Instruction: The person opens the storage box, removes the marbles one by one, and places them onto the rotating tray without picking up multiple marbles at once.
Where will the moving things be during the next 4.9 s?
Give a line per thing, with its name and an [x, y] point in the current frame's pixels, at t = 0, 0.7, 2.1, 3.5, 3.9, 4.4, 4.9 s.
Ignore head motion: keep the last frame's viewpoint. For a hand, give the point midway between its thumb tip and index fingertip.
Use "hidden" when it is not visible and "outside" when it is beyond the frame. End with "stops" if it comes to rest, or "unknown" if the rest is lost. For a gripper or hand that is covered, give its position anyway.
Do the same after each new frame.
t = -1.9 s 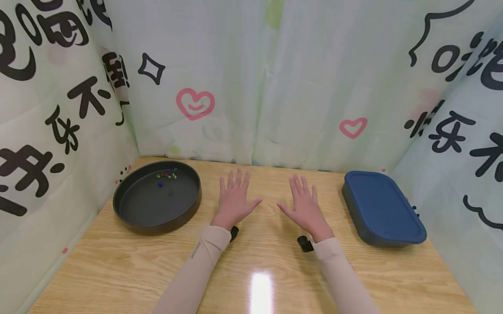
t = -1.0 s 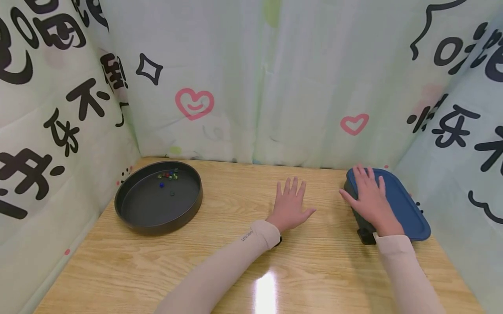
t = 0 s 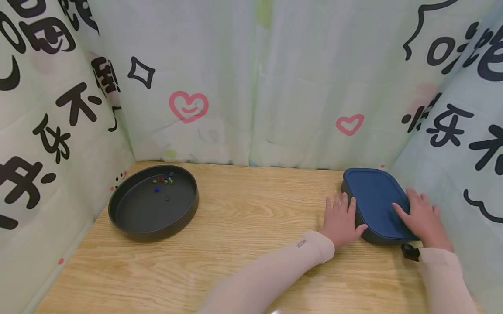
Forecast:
blue rectangular storage box: [379, 213] [378, 212] [363, 210] [329, 210] [310, 210] [286, 209] [269, 208]
blue box lid: [380, 204] [379, 204] [363, 202] [329, 202] [310, 203] [286, 202] [269, 201]
left hand: [365, 210] [379, 225] [344, 206] [310, 197] [292, 198] [269, 199] [252, 198]
right hand: [403, 194] [404, 198] [395, 206] [359, 200] [341, 200] [318, 198] [300, 196]

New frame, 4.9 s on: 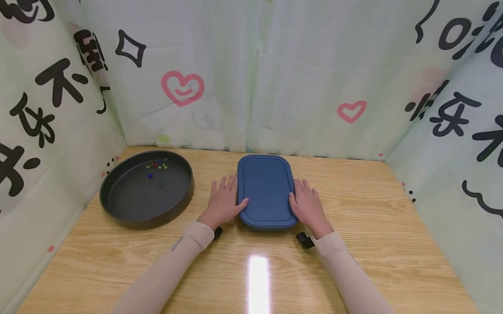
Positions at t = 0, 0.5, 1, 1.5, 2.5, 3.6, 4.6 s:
left hand: [249, 187] [246, 187] [247, 206] [247, 207] unknown
right hand: [298, 185] [283, 188] [262, 215] [256, 218] [258, 221] [255, 213] [262, 202]

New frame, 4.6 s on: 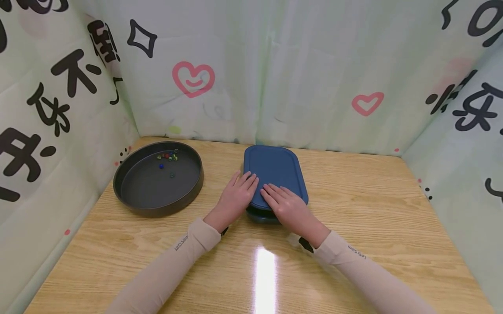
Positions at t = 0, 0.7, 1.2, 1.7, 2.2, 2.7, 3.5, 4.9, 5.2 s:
blue box lid: [274, 177] [279, 172] [285, 166] [303, 151] [347, 157] [365, 169] [366, 176] [360, 182] [360, 182]
right hand: [272, 196] [284, 188] [299, 181] [325, 167] [382, 157] [407, 165] [417, 171] [406, 181] [396, 171]

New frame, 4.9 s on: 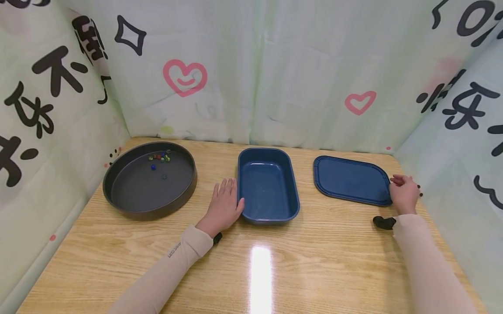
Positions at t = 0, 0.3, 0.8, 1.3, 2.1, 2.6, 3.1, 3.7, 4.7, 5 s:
blue rectangular storage box: [268, 186] [268, 186] [268, 186] [267, 186] [261, 188] [257, 191] stops
right hand: [397, 178] [388, 169] [342, 172] [299, 191] [294, 189] [287, 187] stops

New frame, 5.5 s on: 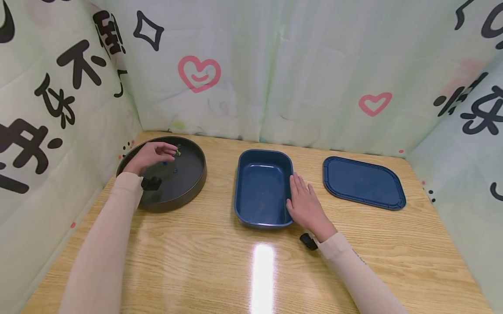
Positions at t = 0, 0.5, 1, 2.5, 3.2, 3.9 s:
dark green glass marble: [174, 171] [174, 171] [175, 171] [178, 162] [197, 154] [232, 167]
left hand: [184, 153] [185, 162] [185, 167] [187, 162] [207, 154] [240, 168]

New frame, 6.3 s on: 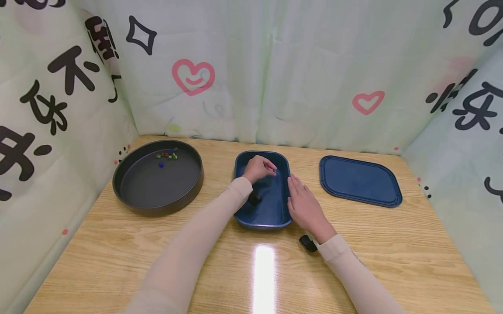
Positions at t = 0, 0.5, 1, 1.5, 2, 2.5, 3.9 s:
dark green glass marble: [275, 173] [275, 178] [271, 183] [272, 183] [284, 190] stops
left hand: [282, 171] [281, 176] [279, 179] [278, 180] [277, 175] [272, 168] [220, 135]

